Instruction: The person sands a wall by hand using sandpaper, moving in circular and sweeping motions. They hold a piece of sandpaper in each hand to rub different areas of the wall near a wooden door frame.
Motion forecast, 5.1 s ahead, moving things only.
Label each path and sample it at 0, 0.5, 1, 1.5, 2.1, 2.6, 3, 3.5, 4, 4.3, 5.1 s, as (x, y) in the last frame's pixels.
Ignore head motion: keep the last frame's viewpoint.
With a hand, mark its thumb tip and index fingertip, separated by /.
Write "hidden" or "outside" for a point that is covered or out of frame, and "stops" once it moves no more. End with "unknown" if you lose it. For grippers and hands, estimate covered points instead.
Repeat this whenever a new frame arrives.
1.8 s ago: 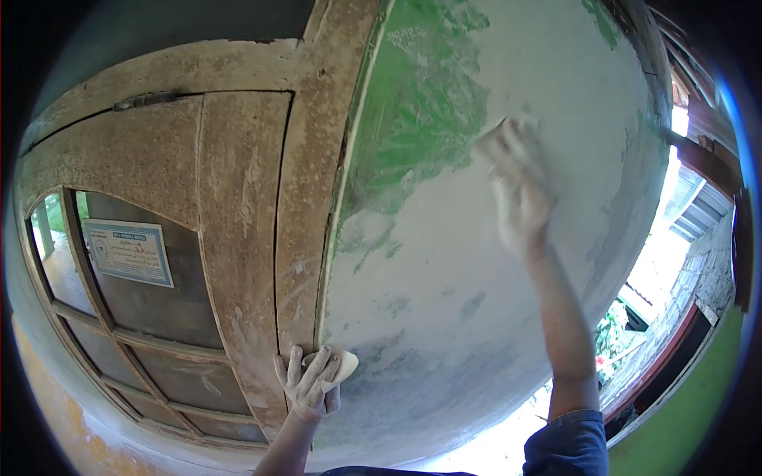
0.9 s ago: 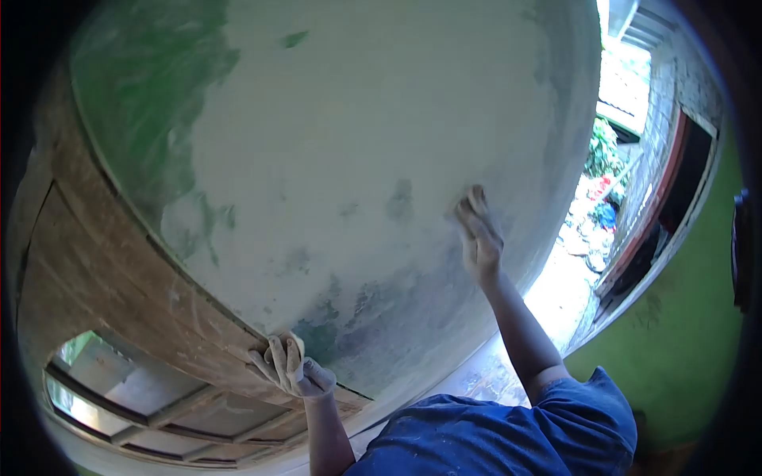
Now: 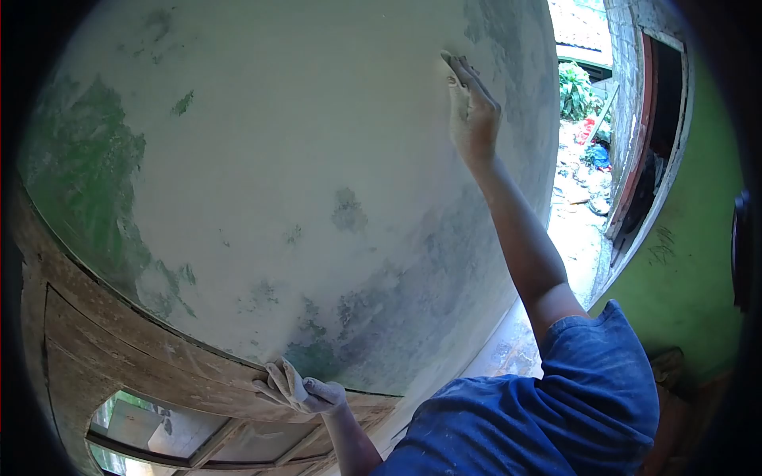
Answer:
piece of sandpaper: (449, 68) (442, 56) (435, 56) (469, 57) (480, 49) outside (417, 70) (357, 197) (298, 2) (378, 37) (380, 131)
right hand: (451, 85)/(449, 57) (449, 77)/(438, 50) (458, 69)/(443, 47) (478, 70)/(468, 53) (484, 65)/(477, 45) (446, 20)/outside (419, 90)/(400, 71) (362, 184)/(330, 199) (317, 30)/(289, 13) (395, 58)/(371, 39) (387, 163)/(366, 138)

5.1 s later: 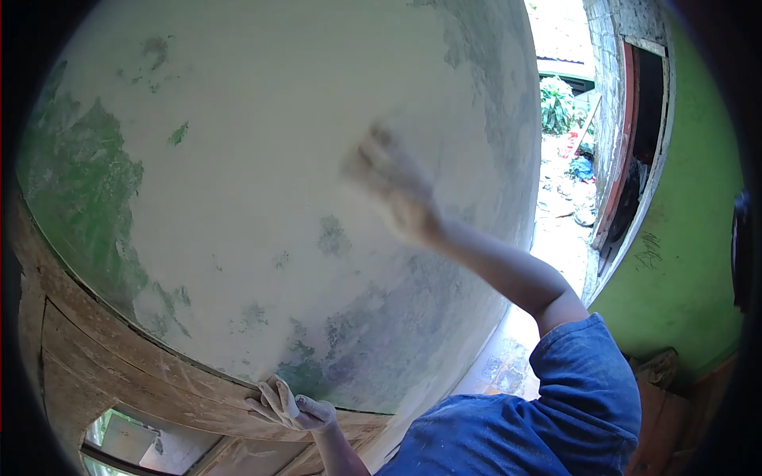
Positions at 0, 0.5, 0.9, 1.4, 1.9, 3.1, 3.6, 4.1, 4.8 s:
piece of sandpaper: (362, 161) (396, 185) (423, 131) (374, 121) (402, 123) (393, 225) (413, 134) (415, 69) (456, 103)
right hand: (370, 191)/(349, 168) (402, 207)/(384, 189) (423, 163)/(415, 136) (370, 145)/(360, 125) (404, 145)/(391, 125) (398, 225)/(376, 233) (416, 171)/(404, 154) (409, 100)/(396, 96) (451, 117)/(450, 107)

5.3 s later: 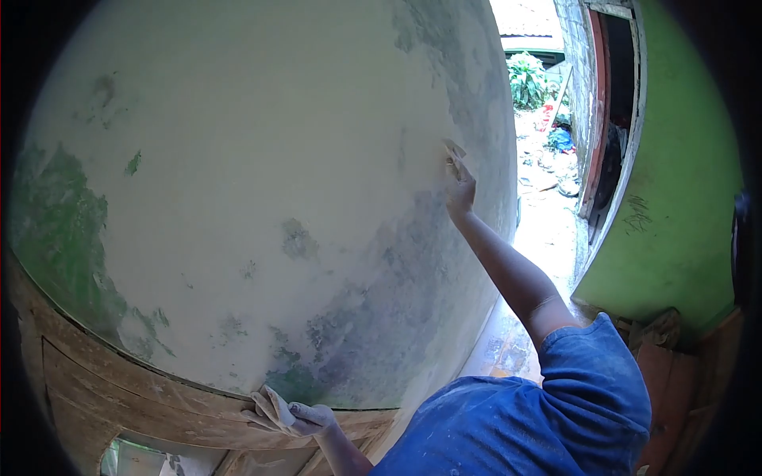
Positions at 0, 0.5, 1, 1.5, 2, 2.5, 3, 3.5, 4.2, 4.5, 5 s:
piece of sandpaper: (452, 154) (444, 130) (297, 227) (362, 251) (467, 342) (467, 346) (468, 332) (463, 335) (464, 336) (472, 332) (473, 326)
piece of sandpaper: (279, 407) (279, 407) (277, 406) (270, 417) (134, 115) (318, 143) (397, 293) (182, 259) (335, 334) (203, 188) (167, 39)
left hand: (290, 405)/(264, 389) (289, 406)/(269, 391) (287, 407)/(269, 391) (281, 415)/(265, 400) (130, 142)/(145, 95) (308, 158)/(335, 134) (390, 292)/(402, 272) (184, 287)/(187, 232) (310, 334)/(331, 304) (214, 225)/(236, 172) (186, 72)/(201, 26)
right hand: (442, 158)/(444, 145) (438, 136)/(437, 123) (319, 214)/(287, 211) (373, 265)/(356, 254) (469, 346)/(463, 334) (470, 348)/(464, 336) (476, 336)/(470, 328) (470, 338)/(464, 331) (472, 339)/(464, 333) (480, 334)/(473, 329) (478, 328)/(472, 322)

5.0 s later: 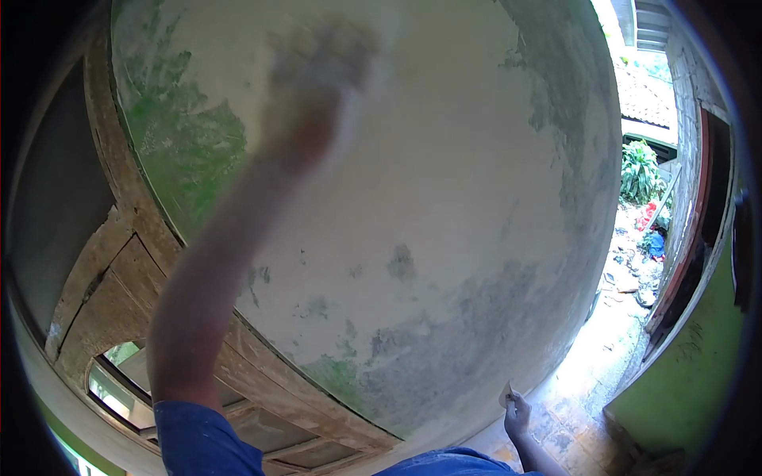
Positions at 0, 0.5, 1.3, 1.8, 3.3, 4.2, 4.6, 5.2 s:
piece of sandpaper: (349, 62) (313, 19) (405, 281) (411, 244) (392, 58) (337, 37) (389, 131) (354, 41)
left hand: (361, 98)/(380, 63) (322, 71)/(339, 43) (396, 254)/(416, 250) (394, 214)/(419, 209) (375, 63)/(398, 58) (323, 58)/(348, 57) (362, 114)/(393, 114) (336, 53)/(367, 45)

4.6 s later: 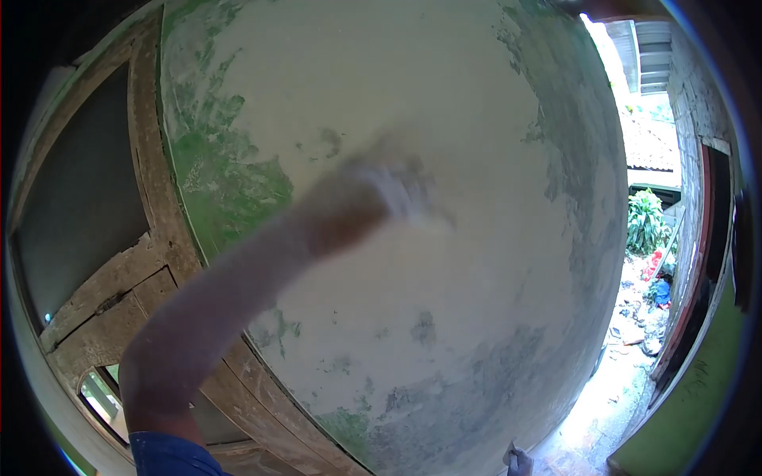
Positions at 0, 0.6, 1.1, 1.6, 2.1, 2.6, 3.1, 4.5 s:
piece of sandpaper: (510, 453) (506, 454) (503, 451) (508, 451) (507, 442) (508, 442) (509, 444) (469, 200)
piece of sandpaper: (426, 208) (400, 118) (438, 222) (439, 194) (445, 218) (435, 199) (346, 80) (335, 409)
left hand: (404, 190)/(431, 193) (383, 128)/(411, 123) (425, 216)/(456, 220) (398, 169)/(433, 167) (406, 168)/(435, 166) (405, 181)/(440, 184) (319, 91)/(346, 76) (331, 421)/(328, 401)
right hand: (511, 454)/(512, 448) (508, 453)/(508, 446) (505, 451)/(505, 445) (509, 452)/(509, 446) (510, 443)/(509, 438) (512, 442)/(511, 438) (512, 444)/(512, 439) (455, 224)/(444, 198)

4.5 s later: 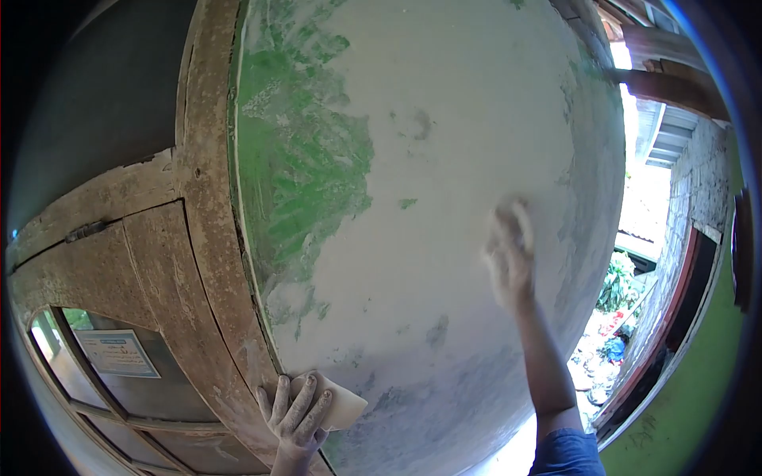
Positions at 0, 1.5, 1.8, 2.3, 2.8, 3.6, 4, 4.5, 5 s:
piece of sandpaper: (514, 223) outside (478, 30) (490, 167) (442, 299) (488, 278) (513, 292) (538, 269) (514, 309)
right hand: (495, 240)/(494, 214) (412, 5)/outside (462, 45)/(453, 34) (504, 177)/(493, 159) (473, 279)/(462, 268) (495, 294)/(491, 280) (503, 310)/(496, 301) (527, 287)/(528, 275) (524, 320)/(523, 309)

